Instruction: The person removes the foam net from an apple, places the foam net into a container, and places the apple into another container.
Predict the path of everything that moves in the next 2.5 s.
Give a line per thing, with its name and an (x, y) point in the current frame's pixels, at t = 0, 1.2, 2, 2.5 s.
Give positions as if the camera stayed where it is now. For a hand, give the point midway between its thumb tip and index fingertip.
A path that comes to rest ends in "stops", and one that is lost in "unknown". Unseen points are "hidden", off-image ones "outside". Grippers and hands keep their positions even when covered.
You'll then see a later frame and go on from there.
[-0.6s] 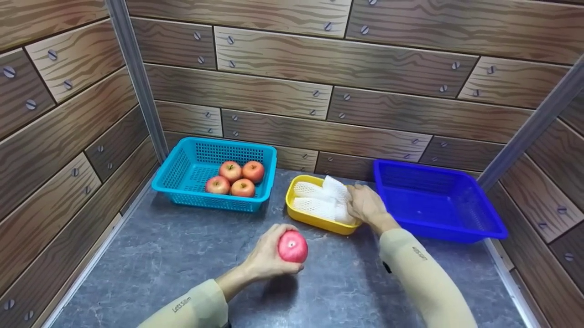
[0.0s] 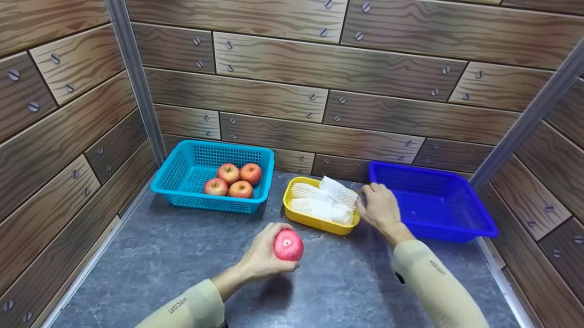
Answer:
pinkish-red apple: (288, 244) (271, 222) (210, 162) (191, 171)
left hand: (305, 249) (285, 223) (225, 168) (203, 177)
right hand: (367, 200) (395, 219) stops

